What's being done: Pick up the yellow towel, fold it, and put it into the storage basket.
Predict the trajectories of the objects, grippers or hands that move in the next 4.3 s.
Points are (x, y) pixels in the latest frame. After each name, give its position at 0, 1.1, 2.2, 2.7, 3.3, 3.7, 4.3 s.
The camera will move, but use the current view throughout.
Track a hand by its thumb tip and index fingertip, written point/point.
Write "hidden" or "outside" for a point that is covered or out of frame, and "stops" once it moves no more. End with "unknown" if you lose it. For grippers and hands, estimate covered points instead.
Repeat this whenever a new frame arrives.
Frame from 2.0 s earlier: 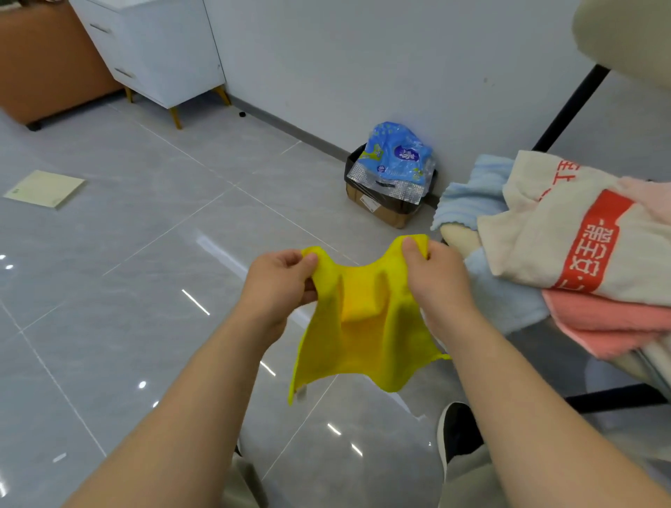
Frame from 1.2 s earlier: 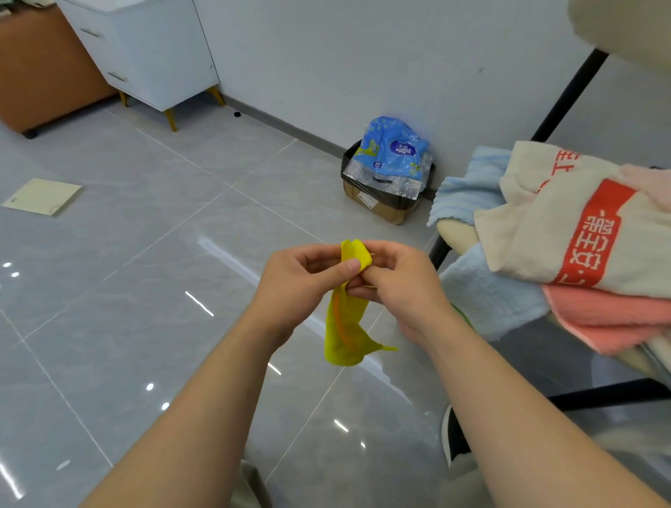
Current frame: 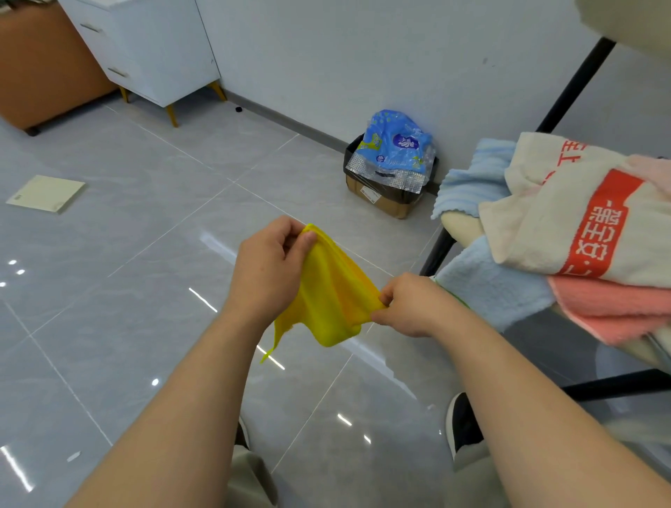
yellow towel: (330, 290) (345, 307) (342, 342) (359, 329) (387, 336) (395, 356) (375, 344)
left hand: (311, 230)/(309, 240) (294, 245)/(296, 250) (356, 296)/(347, 293) (370, 301)/(353, 294) (359, 348)/(372, 310) (330, 384)/(324, 392) (282, 342)/(271, 337)
right hand: (372, 312)/(392, 320) (410, 249)/(406, 257) (349, 291)/(347, 274) (361, 277)/(362, 278) (451, 241)/(450, 248) (498, 252)/(492, 253) (511, 273)/(507, 271)

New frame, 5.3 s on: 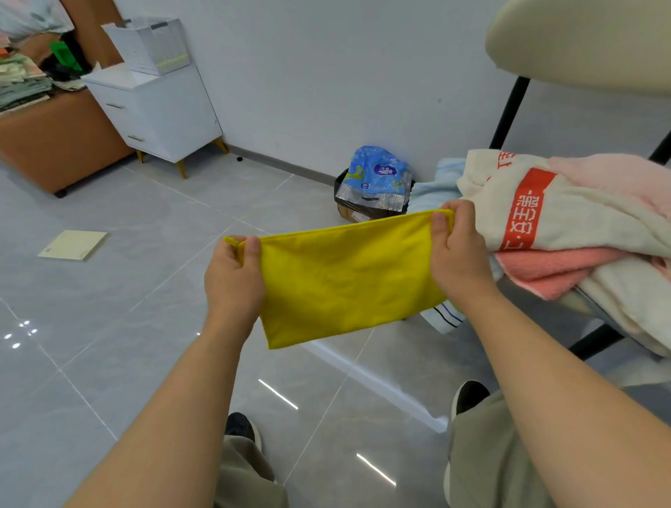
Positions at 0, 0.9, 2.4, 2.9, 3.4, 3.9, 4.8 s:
yellow towel: (349, 278) (358, 318) (347, 323) (360, 321) (365, 339) (355, 334) (337, 310)
left hand: (249, 234)/(253, 245) (295, 287)/(297, 285) (334, 283)/(338, 280) (329, 307)/(341, 291) (317, 308)/(321, 306) (336, 289)/(333, 296) (316, 260)/(301, 278)
right hand: (440, 209)/(441, 210) (410, 260)/(411, 248) (398, 279)/(401, 298) (400, 283)/(413, 298) (402, 286)/(381, 279) (367, 295)/(375, 290) (356, 295)/(369, 306)

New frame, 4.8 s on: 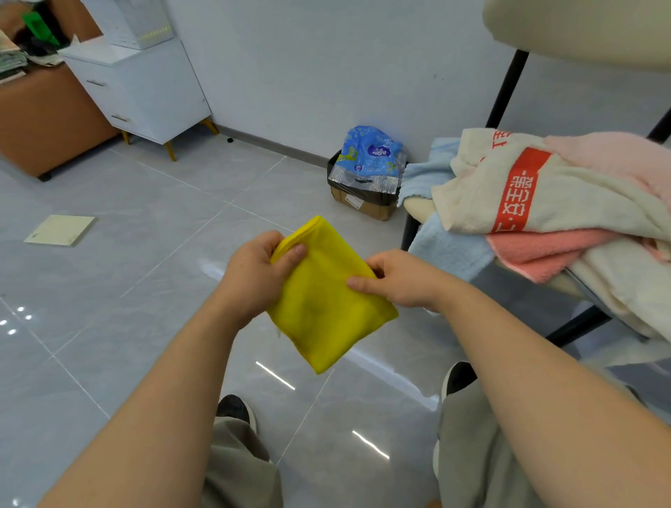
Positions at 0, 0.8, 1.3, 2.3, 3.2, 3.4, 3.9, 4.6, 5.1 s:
yellow towel: (325, 294) (348, 262) (340, 273) (352, 297) (373, 354) (371, 347) (368, 356) (372, 356) (364, 310)
left hand: (303, 244)/(288, 262) (306, 247)/(309, 250) (292, 247)/(292, 254) (293, 317)/(307, 310) (284, 338)/(314, 345) (280, 353)/(319, 336) (321, 367)/(327, 349) (323, 360)/(330, 356) (302, 351)/(315, 319)
right hand: (344, 279)/(358, 290) (407, 208)/(401, 225) (371, 240)/(380, 263) (401, 292)/(395, 298) (456, 323)/(430, 302) (446, 312)/(426, 300) (415, 345)/(414, 334) (413, 333)/(407, 320) (429, 312)/(415, 300)

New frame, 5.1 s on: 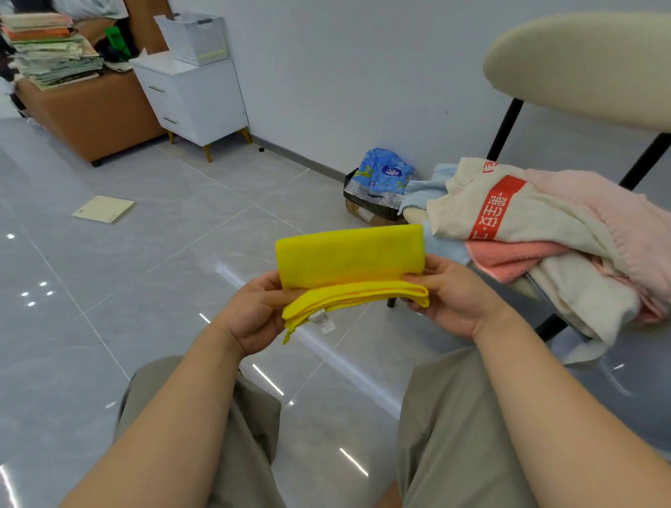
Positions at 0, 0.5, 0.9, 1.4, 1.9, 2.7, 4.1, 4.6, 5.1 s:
yellow towel: (352, 272) (356, 297) (344, 286) (303, 241) outside outside outside (182, 28) (186, 44)
left hand: (302, 296)/(315, 276) (290, 281)/(306, 291) (301, 287)/(308, 276) (279, 263)/(285, 247) outside outside outside (178, 39)/(178, 46) (181, 58)/(179, 63)
right hand: (401, 280)/(390, 268) (416, 273)/(402, 283) (379, 279)/(375, 273) (339, 249)/(333, 240) outside outside outside (184, 29)/(187, 32) (199, 46)/(197, 45)

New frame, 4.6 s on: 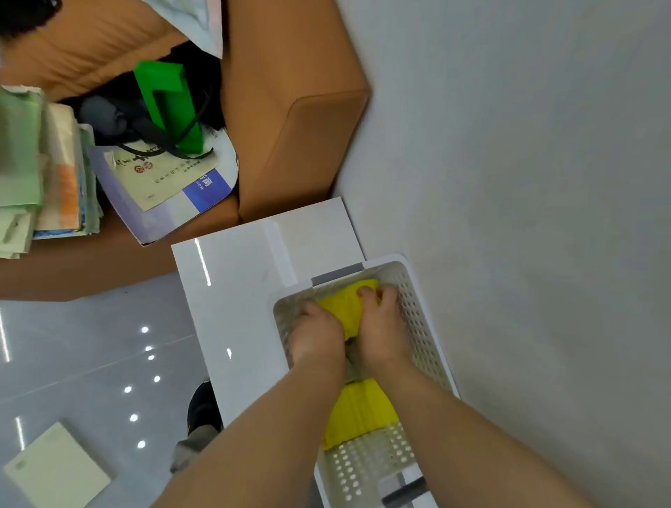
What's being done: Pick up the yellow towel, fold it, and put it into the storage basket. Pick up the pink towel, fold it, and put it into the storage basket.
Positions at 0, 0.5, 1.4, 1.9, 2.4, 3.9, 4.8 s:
yellow towel: (347, 306) (335, 305) (332, 305) (328, 308) (341, 321) hidden hidden
left hand: (319, 316)/(312, 305) (302, 334)/(293, 318) (310, 322)/(304, 296) unknown
right hand: (352, 302)/(357, 300) (364, 319)/(363, 291) (373, 312)/(368, 290) (354, 326)/(358, 299) (381, 381)/(372, 380) unknown

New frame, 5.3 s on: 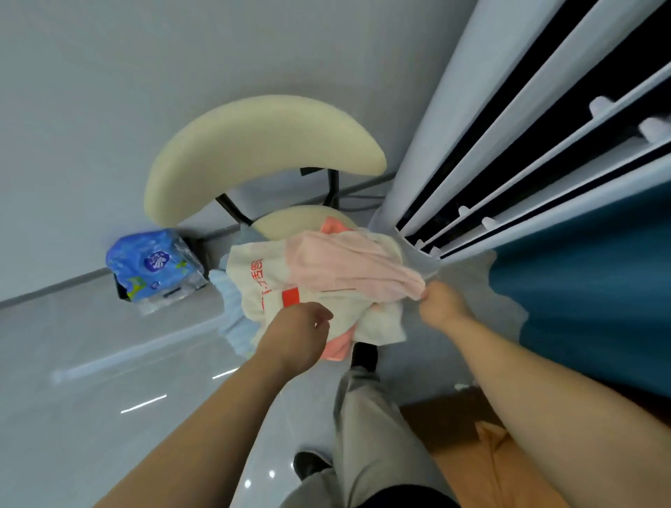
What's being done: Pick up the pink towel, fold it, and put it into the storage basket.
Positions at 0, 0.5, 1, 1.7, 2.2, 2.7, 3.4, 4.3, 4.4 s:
light pink towel: (351, 264) (350, 264) (338, 306) (249, 475) (250, 448) (226, 440) (248, 426) (240, 422) (242, 424)
left hand: (322, 317)/(331, 311) (367, 309)/(369, 296) (366, 395)/(357, 375) outside (214, 503)/(212, 497) (185, 497)/(192, 488) (229, 475)/(230, 460) (228, 470)/(235, 470) (224, 478)/(230, 467)
right hand: (429, 304)/(426, 298) (408, 287)/(412, 290) (360, 351)/(357, 343) (235, 506)/(251, 498) (219, 454)/(235, 453) (234, 433)/(239, 431) (229, 430)/(228, 427) (228, 433)/(221, 430) (230, 429)/(224, 431)

